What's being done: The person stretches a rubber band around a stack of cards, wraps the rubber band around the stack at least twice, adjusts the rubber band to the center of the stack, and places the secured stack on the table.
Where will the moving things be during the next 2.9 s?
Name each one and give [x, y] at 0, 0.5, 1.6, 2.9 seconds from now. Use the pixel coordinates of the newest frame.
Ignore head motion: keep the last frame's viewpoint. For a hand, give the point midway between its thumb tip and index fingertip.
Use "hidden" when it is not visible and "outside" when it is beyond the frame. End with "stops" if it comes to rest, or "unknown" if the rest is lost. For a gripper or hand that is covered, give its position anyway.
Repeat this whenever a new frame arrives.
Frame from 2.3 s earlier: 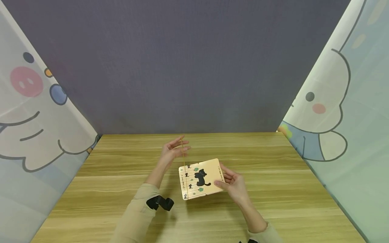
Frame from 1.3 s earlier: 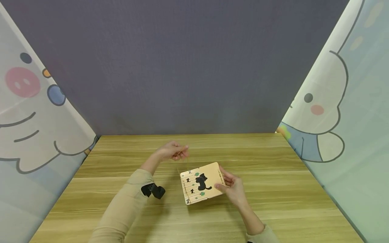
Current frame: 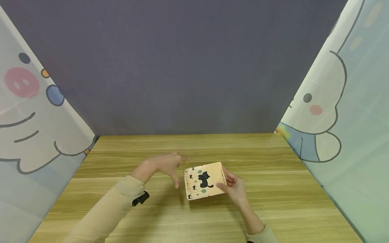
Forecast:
stack of cream cards with black cat print: [205, 180] [205, 178] [210, 169] [204, 165]
yellow rubber band: [187, 181] [187, 178] [194, 168] [188, 165]
left hand: [185, 176] [188, 177] [199, 174] [182, 167]
right hand: [220, 179] [221, 178] [227, 171] [223, 169]

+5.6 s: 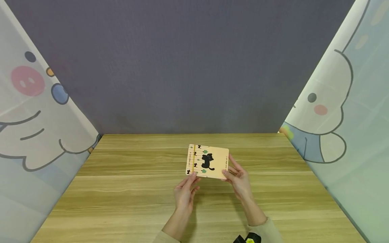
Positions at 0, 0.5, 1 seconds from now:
left hand: [194, 176] [192, 176] [202, 176]

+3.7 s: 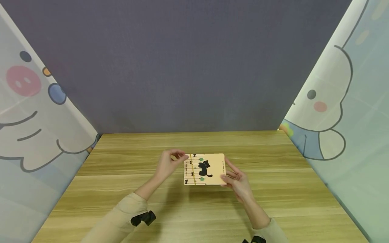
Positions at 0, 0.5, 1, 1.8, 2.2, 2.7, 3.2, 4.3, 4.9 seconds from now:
left hand: [186, 158] [189, 158] [190, 160] [193, 157] [191, 158] [198, 160] [193, 158] [190, 152] [185, 159]

